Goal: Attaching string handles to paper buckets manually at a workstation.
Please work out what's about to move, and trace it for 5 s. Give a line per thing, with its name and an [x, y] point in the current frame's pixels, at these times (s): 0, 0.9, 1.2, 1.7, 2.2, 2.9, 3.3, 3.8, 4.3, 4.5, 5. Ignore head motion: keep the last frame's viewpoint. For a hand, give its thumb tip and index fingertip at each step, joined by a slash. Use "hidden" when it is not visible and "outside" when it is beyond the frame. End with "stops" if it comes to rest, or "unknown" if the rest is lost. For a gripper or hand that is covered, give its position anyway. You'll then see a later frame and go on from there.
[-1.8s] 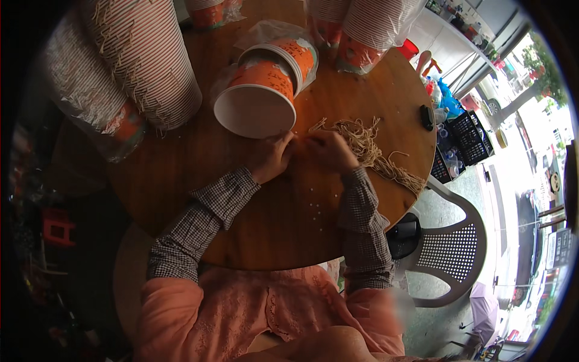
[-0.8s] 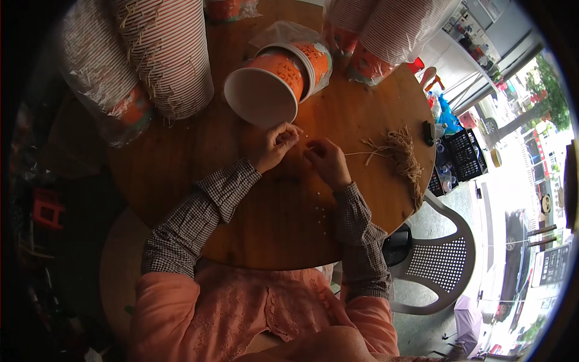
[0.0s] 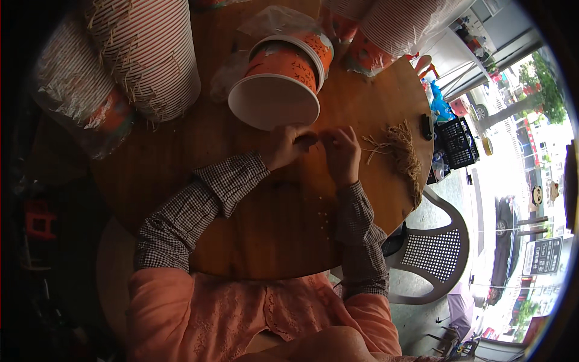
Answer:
orange printed paper bucket: [275, 91] [269, 86] [263, 82] [261, 84] [264, 81] [265, 82] [265, 81] [266, 83] stops
single twine string: [342, 147] [338, 146] [335, 142] [342, 137] [328, 146] [330, 145] [324, 149] [327, 148] [324, 148] [332, 147] [329, 148]
left hand: [316, 139]/[318, 135] [312, 132]/[315, 130] [298, 128]/[308, 120] [301, 131]/[299, 126] [301, 128]/[301, 130] [295, 128]/[299, 133] [296, 129]/[299, 127] [301, 135]/[302, 129] [299, 136]/[300, 137] [300, 127]/[303, 131] [302, 131]/[302, 134]
right hand: [327, 135]/[328, 131] [324, 138]/[325, 136] [330, 140]/[331, 139] [339, 130]/[341, 128] [305, 137]/[306, 132] [309, 132]/[309, 127] [303, 138]/[306, 135] [308, 136]/[311, 133] [307, 136]/[309, 132] [315, 131]/[313, 130] [306, 141]/[308, 139]

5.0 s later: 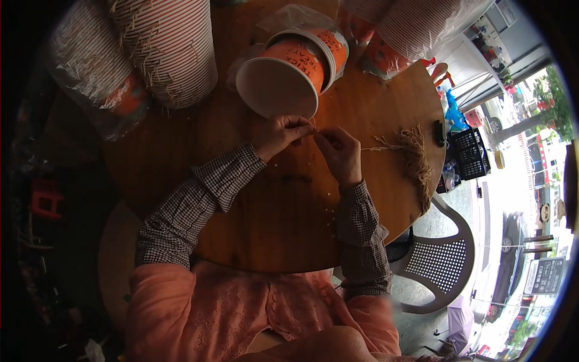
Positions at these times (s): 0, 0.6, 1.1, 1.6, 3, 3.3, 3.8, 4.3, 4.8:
orange printed paper bucket: [280, 81] [280, 80] [281, 83] [275, 80] [273, 80] [274, 79] [290, 72] [284, 79] [284, 79]
single twine string: [340, 145] [328, 149] [327, 149] [325, 148] [280, 175] [274, 177] [286, 163] [285, 127] [277, 129]
left hand: [314, 126]/[314, 130] [303, 130]/[305, 126] [302, 143]/[303, 138] [301, 138]/[301, 133] [291, 120]/[298, 125] [290, 118]/[295, 119] [263, 95]/[264, 97] [286, 134]/[292, 139] [315, 166]/[313, 156]
right hand: [317, 136]/[320, 135] [314, 145]/[316, 148] [315, 146]/[319, 146] [320, 145]/[323, 145] [287, 195]/[285, 193] [283, 206]/[277, 205] [308, 194]/[296, 190] [336, 135]/[332, 122] [324, 137]/[320, 127]

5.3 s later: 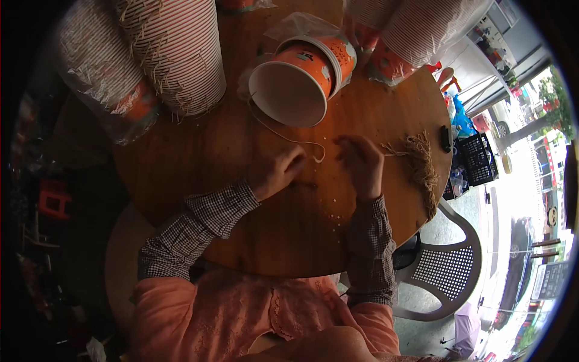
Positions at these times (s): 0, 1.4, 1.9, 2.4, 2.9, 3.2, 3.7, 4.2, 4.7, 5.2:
single twine string: [283, 138] [277, 132] [277, 131] [296, 119] [276, 126] [290, 133] stops
left hand: [305, 161]/[302, 154] [303, 153]/[301, 152] [308, 144]/[307, 139] [294, 122]/[292, 108] [270, 125]/[271, 120] [282, 134]/[282, 128] [289, 139]/[290, 128] [291, 141]/[292, 129] [293, 143]/[294, 132] [290, 139]/[288, 132]
right hand: [343, 145]/[339, 142] [310, 158]/[313, 154] [322, 146]/[321, 151] [310, 132]/[309, 131] [301, 142]/[301, 137] [300, 140]/[302, 135] [301, 138]/[304, 135] [303, 139]/[306, 137] [299, 138]/[304, 135] [298, 138]/[300, 133]

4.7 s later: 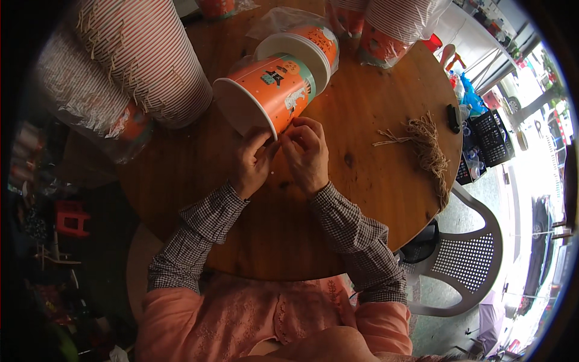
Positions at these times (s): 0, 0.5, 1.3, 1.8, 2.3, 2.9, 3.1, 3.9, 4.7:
single twine string: [280, 136] [278, 136] [276, 132] [270, 141] [271, 143] [274, 140] [267, 122] [269, 134] [272, 135]
left hand: [279, 142]/[278, 131] [276, 139]/[273, 132] [269, 136]/[263, 127] [266, 135]/[267, 149] [268, 139]/[266, 140] [268, 138]/[263, 136] [263, 126]/[258, 115] [268, 134]/[265, 119] [274, 135]/[272, 121]
right hand: [285, 137]/[291, 133] [283, 137]/[285, 131] [287, 134]/[289, 133] [279, 145]/[282, 142] [278, 146]/[282, 142] [280, 141]/[280, 147] [284, 125]/[281, 127] stops

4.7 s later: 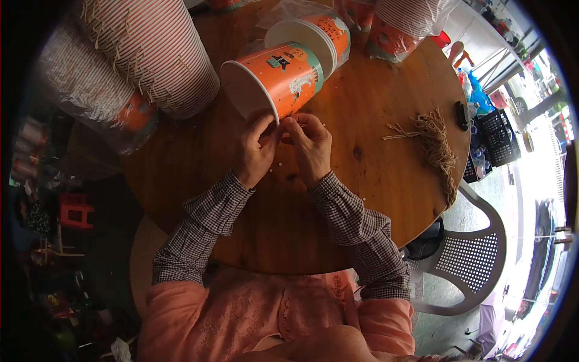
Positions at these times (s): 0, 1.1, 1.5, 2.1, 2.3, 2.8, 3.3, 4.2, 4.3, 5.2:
orange printed paper bucket: [272, 82] [283, 83] [286, 83] [290, 85] [286, 83] [277, 81] [275, 81] [228, 126] [218, 121] [272, 145]
single twine string: [280, 126] [280, 125] [280, 124] [280, 124] [285, 121] [286, 120] [292, 119] [263, 122] [265, 128] [295, 132]
left hand: [282, 126]/[280, 111] [279, 127]/[279, 118] [278, 127]/[279, 119] [276, 125]/[276, 121] [275, 124]/[272, 121] [281, 122]/[281, 118] [283, 111]/[281, 106] [267, 105]/[273, 99] [277, 107]/[283, 102] [300, 191]/[309, 179]
right hand: [292, 119]/[289, 120] [288, 120]/[288, 123] [287, 122]/[287, 124] [287, 124]/[287, 125] [286, 126]/[288, 121] [285, 130]/[284, 123] [302, 130]/[297, 121] [267, 137]/[271, 117] [258, 147]/[259, 141] [319, 163]/[318, 157]

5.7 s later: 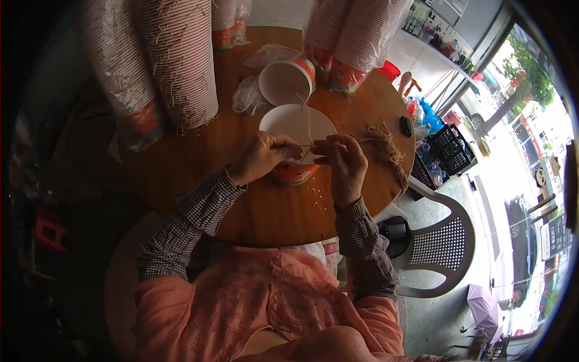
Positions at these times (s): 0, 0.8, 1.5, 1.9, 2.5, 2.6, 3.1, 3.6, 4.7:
orange printed paper bucket: [298, 140] [315, 161] [317, 161] [317, 161] [317, 161] [317, 161] [310, 160] stops
single twine string: [309, 138] [317, 152] [317, 155] [315, 156] [315, 155] [315, 155] [308, 157] stops
left hand: [299, 150]/[301, 150] [312, 157]/[318, 155] [310, 151]/[313, 150] [313, 152]/[314, 151] [310, 152]/[311, 146] [307, 149]/[310, 144] [303, 150]/[312, 154] [306, 150]/[311, 152] [296, 172]/[295, 170]
right hand: [330, 142]/[327, 137] [321, 152]/[318, 145] [320, 159]/[322, 154] [319, 159]/[323, 153] [320, 160]/[323, 154] [320, 158]/[323, 153] [313, 160]/[317, 148] [315, 157]/[315, 150] [321, 148]/[321, 145]

